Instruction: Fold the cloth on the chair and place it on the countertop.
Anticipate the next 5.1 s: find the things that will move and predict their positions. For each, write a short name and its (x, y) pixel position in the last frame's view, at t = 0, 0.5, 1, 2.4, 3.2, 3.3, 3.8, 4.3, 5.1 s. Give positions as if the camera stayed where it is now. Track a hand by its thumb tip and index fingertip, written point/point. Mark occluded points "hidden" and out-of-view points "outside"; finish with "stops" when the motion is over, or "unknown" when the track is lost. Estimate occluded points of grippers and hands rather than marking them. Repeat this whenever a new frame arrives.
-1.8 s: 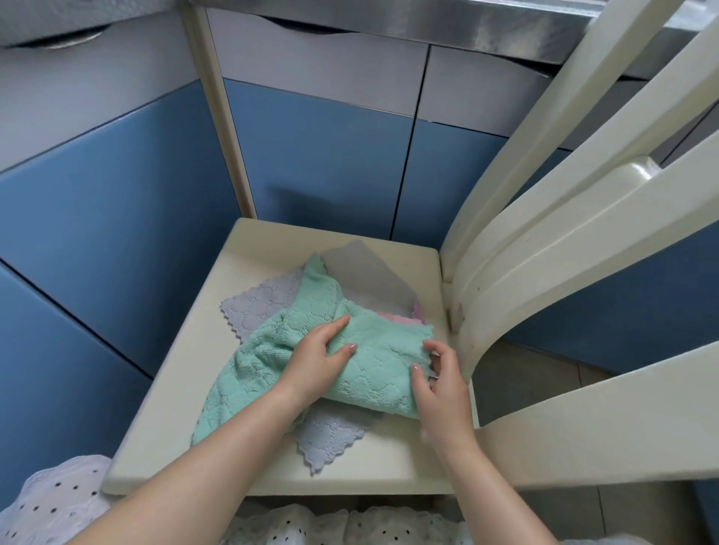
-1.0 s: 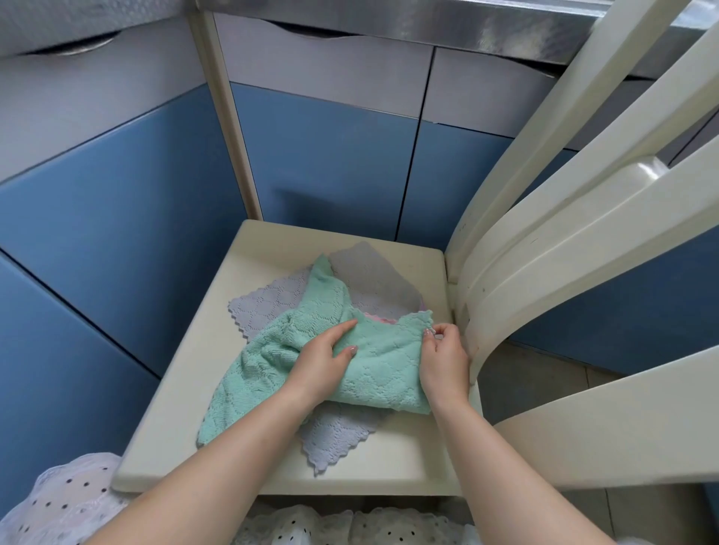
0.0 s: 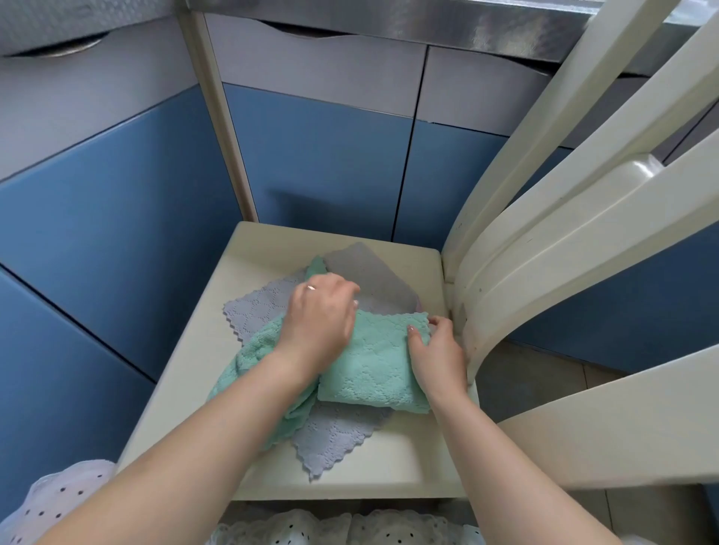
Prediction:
mint green cloth: (373, 361) (379, 357) (375, 358) outside outside outside outside stops
pink and green two-sided cloth: (256, 354) (256, 354) (256, 354) (256, 354) (256, 354) (256, 354) (256, 354) (291, 340) (279, 260)
left hand: (349, 299)/(351, 290) (375, 354)/(368, 318) (320, 368)/(318, 344) outside unknown
right hand: (414, 325)/(429, 319) (384, 359)/(385, 327) (416, 374)/(426, 357) outside outside outside outside (336, 365)/(326, 363) (331, 205)/(318, 206)

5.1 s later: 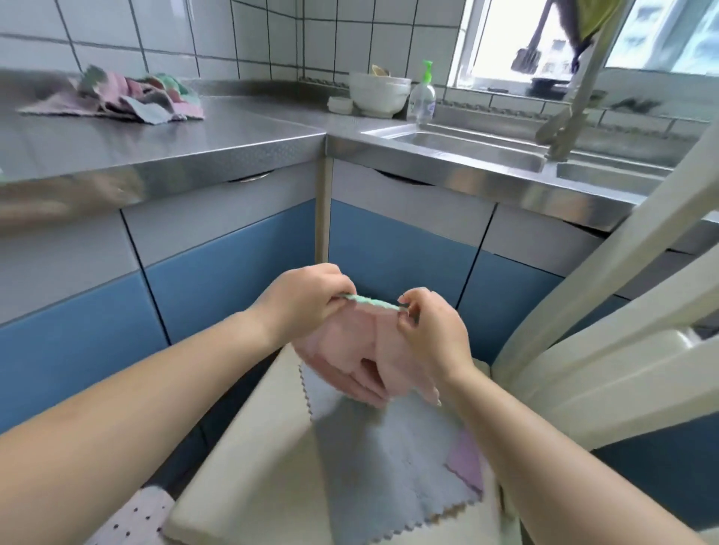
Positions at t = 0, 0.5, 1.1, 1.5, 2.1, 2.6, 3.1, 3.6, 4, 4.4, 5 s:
pink and green two-sided cloth: (365, 348) (358, 294) (376, 254) (367, 328) (345, 450) (345, 425) (345, 421) (338, 424) (330, 427) (328, 428) (353, 386)
left hand: (348, 294)/(352, 298) (342, 221)/(350, 226) (281, 191)/(307, 190) (268, 312)/(284, 311) (267, 427)/(270, 425) (271, 388)/(278, 388) (284, 381)/(276, 363) (319, 425)/(296, 403) (291, 419)/(271, 386) (283, 418)/(269, 388) (290, 382)/(282, 368)
right hand: (408, 311)/(398, 309) (435, 278)/(437, 284) (485, 204)/(471, 204) (484, 319)/(489, 327) (450, 437)/(447, 439) (425, 380)/(426, 380) (408, 385)/(407, 373) (347, 426)/(355, 395) (368, 408)/(373, 386) (334, 390)/(337, 382) (351, 316)/(361, 324)

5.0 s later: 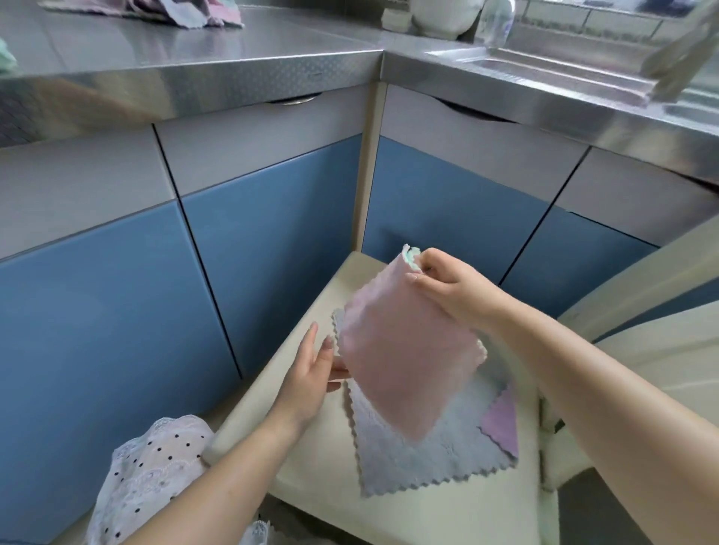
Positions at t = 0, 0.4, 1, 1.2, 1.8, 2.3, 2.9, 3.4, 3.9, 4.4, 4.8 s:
pink and green two-sided cloth: (407, 348) (415, 357) (411, 397) (406, 409) (416, 373) (414, 352) (412, 375) (413, 360) (412, 356) (410, 323) (319, 191)
left hand: (333, 335)/(323, 317) (382, 335)/(355, 298) (369, 401)/(379, 373) (349, 433)/(373, 427) (383, 352)/(388, 353) (387, 313)/(380, 326) (415, 342)/(421, 314) (402, 340)/(396, 309) (381, 330)/(379, 332) (370, 317)/(368, 306) (238, 185)/(254, 166)
right hand: (405, 270)/(416, 281) (458, 337)/(462, 308) (449, 424)/(438, 400) (456, 472)/(430, 455) (461, 376)/(452, 385) (453, 336)/(448, 349) (421, 330)/(419, 314) (421, 340)/(433, 320) (449, 358)/(451, 364) (450, 313)/(439, 315) (363, 165)/(353, 162)

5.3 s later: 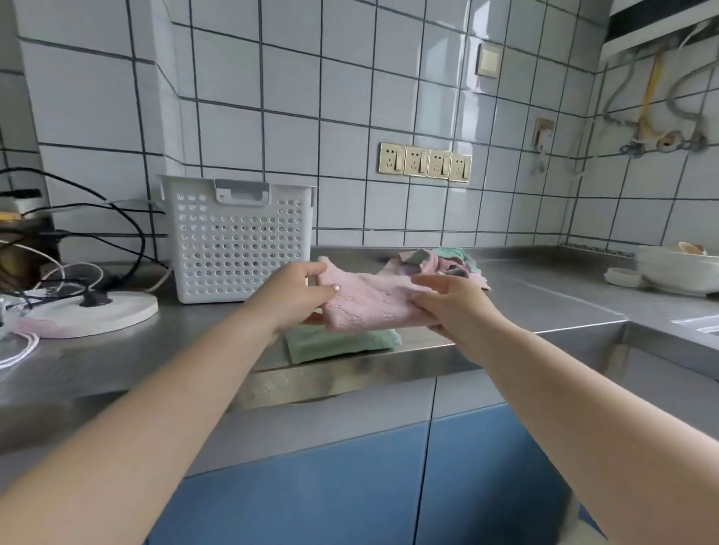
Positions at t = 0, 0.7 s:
pink and green two-sided cloth: (373, 300) (338, 322)
left hand: (339, 286)/(332, 264) (303, 315)/(301, 314)
right hand: (410, 293)/(405, 277) (373, 309)/(367, 303)

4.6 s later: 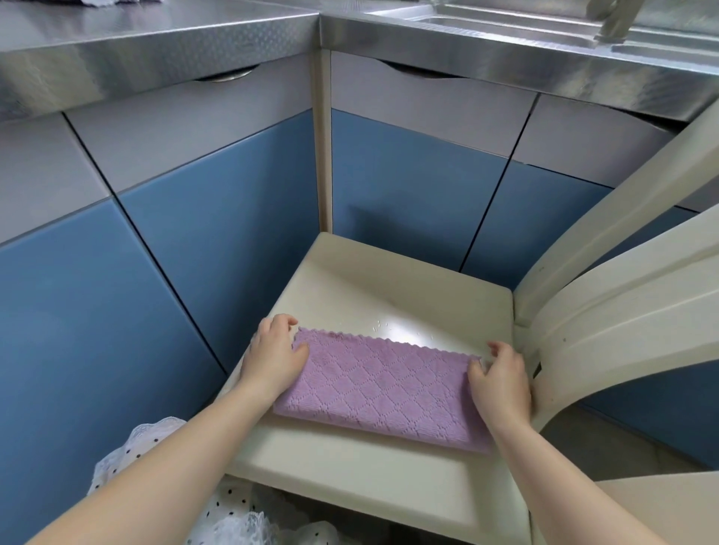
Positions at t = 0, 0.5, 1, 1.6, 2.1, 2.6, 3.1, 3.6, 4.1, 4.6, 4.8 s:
purple and gray two-sided cloth: (384, 389) (380, 386) (389, 391) (379, 402) (380, 421) (382, 416) (390, 367) (399, 361) (396, 359) (388, 352) (387, 356)
left hand: (302, 343)/(293, 323) (376, 384)/(362, 342) (369, 400)/(354, 362) (313, 423)/(340, 402) (306, 420)/(332, 419) (324, 420)/(335, 420) (344, 360)/(347, 355) (360, 361)/(371, 337) (364, 356)/(366, 332) (384, 359)/(378, 320) (378, 354)/(366, 317)
right hand: (478, 360)/(490, 345) (385, 398)/(392, 377) (431, 391)/(430, 375) (427, 392)/(398, 383) (430, 459)/(420, 454) (422, 446)/(416, 439) (433, 387)/(438, 403) (433, 368)/(441, 379) (436, 360)/(444, 362) (396, 359)/(390, 329) (392, 363)/(401, 331)

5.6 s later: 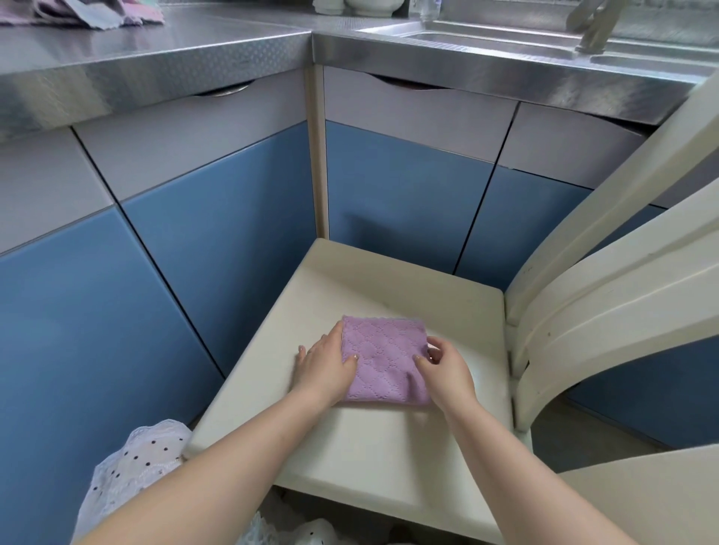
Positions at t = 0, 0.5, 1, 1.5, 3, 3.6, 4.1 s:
purple and gray two-sided cloth: (384, 360) (384, 374) (381, 364) (273, 243) outside outside outside
left hand: (353, 353)/(343, 324) (353, 348)/(356, 348) (346, 339)/(350, 342) (183, 203)/(195, 205) outside outside outside
right hand: (418, 355)/(425, 337) (415, 363)/(421, 348) (416, 336)/(422, 350) (332, 182)/(343, 212) outside outside outside

